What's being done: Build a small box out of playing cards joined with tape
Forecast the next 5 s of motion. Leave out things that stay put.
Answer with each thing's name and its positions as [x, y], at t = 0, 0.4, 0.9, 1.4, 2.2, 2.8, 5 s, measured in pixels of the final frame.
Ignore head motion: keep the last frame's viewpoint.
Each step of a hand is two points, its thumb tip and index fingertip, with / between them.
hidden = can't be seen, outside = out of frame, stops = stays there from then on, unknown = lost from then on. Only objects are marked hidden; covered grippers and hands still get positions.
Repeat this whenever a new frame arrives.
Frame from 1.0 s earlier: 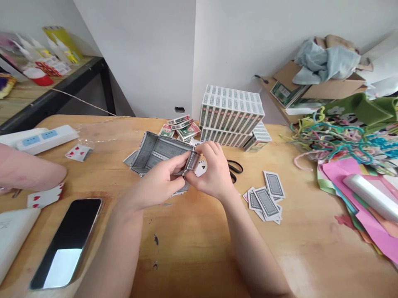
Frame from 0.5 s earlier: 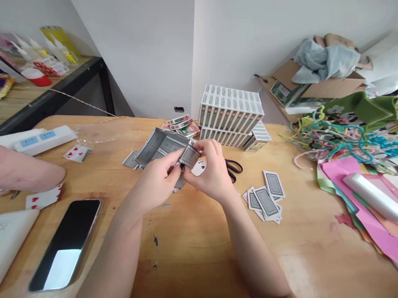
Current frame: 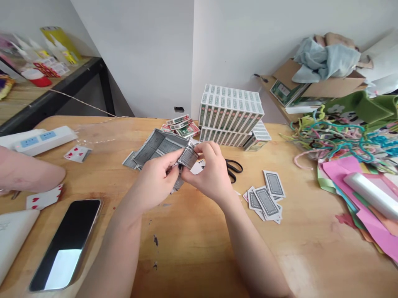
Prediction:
box made of taped playing cards: [160, 151] [162, 152] [160, 151] [159, 153] [161, 154] [165, 152] [202, 169]
right hand: [189, 167]/[194, 158] [190, 168]/[197, 161] [189, 163]/[188, 152] [189, 166]/[190, 155] [193, 170]/[194, 166] [193, 168]/[192, 166] [224, 154]/[216, 157]

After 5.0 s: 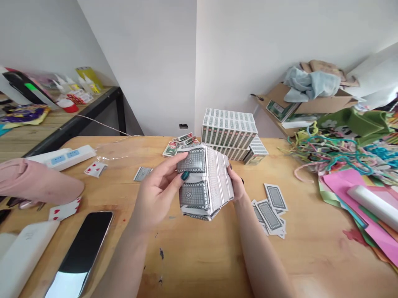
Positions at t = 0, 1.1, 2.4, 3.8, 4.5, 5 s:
box made of taped playing cards: [205, 182] [215, 207] [212, 208] [212, 203] [213, 205] [213, 207]
left hand: [187, 176]/[186, 154] [192, 203]/[194, 184] [185, 202]/[190, 185] [186, 198]/[191, 180] [186, 198]/[190, 189] [184, 202]/[185, 196]
right hand: [225, 168]/[218, 170] [228, 183]/[222, 184] [226, 184]/[222, 185] [229, 182]/[224, 182] stops

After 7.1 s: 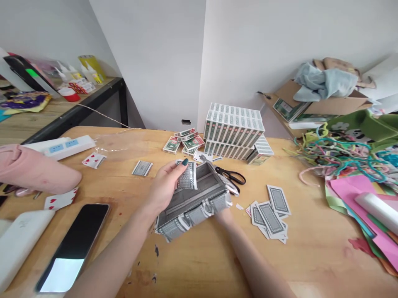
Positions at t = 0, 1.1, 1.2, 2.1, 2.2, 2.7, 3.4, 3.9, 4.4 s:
box made of taped playing cards: [193, 201] [210, 183] [206, 186] [205, 215] [206, 214] [187, 214] [197, 205] [192, 209] [185, 212]
left hand: [190, 163]/[191, 167] [191, 160]/[195, 175] [192, 162]/[198, 170] [192, 144]/[219, 185] [192, 146]/[216, 185] [207, 184]/[191, 189] [209, 175]/[215, 191] [201, 202]/[195, 205] [207, 198]/[209, 192]
right hand: [203, 188]/[202, 181] [259, 177]/[237, 169] [250, 174]/[232, 170] [200, 196]/[196, 175] [204, 195]/[200, 177] [225, 176]/[226, 161] [225, 194]/[222, 175] [225, 200]/[223, 189] [223, 193]/[220, 190]

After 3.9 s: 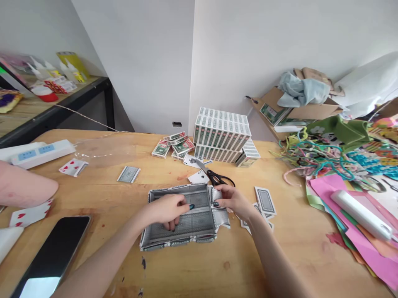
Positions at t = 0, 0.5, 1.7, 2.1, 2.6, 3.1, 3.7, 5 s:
box made of taped playing cards: [182, 216] [174, 221] [175, 221] [175, 220] [175, 220] [174, 227] [185, 226] [196, 243]
left hand: [191, 209]/[185, 212] [196, 205]/[199, 198] [211, 216]/[209, 199] [211, 216]/[210, 198] [208, 205]/[211, 196] [207, 206]/[207, 195] [166, 194]/[168, 183] [167, 221]/[175, 219]
right hand: [215, 205]/[213, 194] [213, 199]/[211, 195] [206, 199]/[210, 203] [206, 199]/[211, 203] [206, 199]/[210, 201] [214, 203]/[208, 200] [199, 231]/[191, 179] [179, 223]/[182, 209]

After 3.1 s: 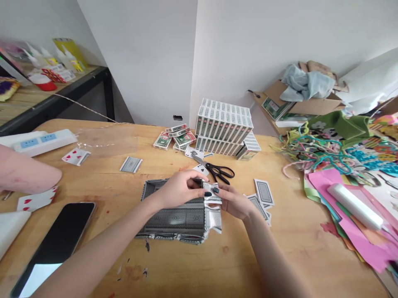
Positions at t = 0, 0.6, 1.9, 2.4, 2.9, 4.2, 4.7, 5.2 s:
box made of taped playing cards: [177, 213] [188, 209] [197, 228] stops
left hand: [209, 194]/[208, 184] [170, 180]/[172, 170] [169, 206]/[177, 205] [171, 205]/[177, 204] [174, 205]/[178, 206] [173, 205]/[176, 209] stops
right hand: [215, 191]/[209, 189] [202, 214]/[194, 166] [181, 209]/[184, 198] stops

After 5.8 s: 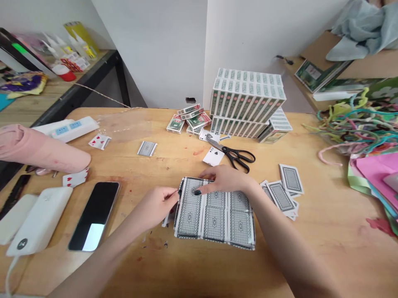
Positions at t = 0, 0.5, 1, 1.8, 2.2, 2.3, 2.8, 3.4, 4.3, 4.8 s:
box made of taped playing cards: [215, 214] [218, 212] [217, 202] [219, 203] [222, 204] [223, 206] [222, 205] stops
left hand: [182, 194]/[180, 208] [185, 199]/[186, 185] [173, 195]/[180, 186] [182, 218]/[184, 188] [189, 226]/[189, 190] [188, 227]/[190, 193] [186, 227]/[187, 193] [177, 205]/[179, 190] [183, 196]/[184, 192] [183, 200]/[184, 194]
right hand: [196, 193]/[199, 181] [201, 192]/[200, 179] [210, 180]/[203, 168] [210, 182]/[204, 171] [212, 183]/[206, 177] [212, 184]/[204, 176] [210, 185]/[203, 175] [206, 183]/[205, 173] stops

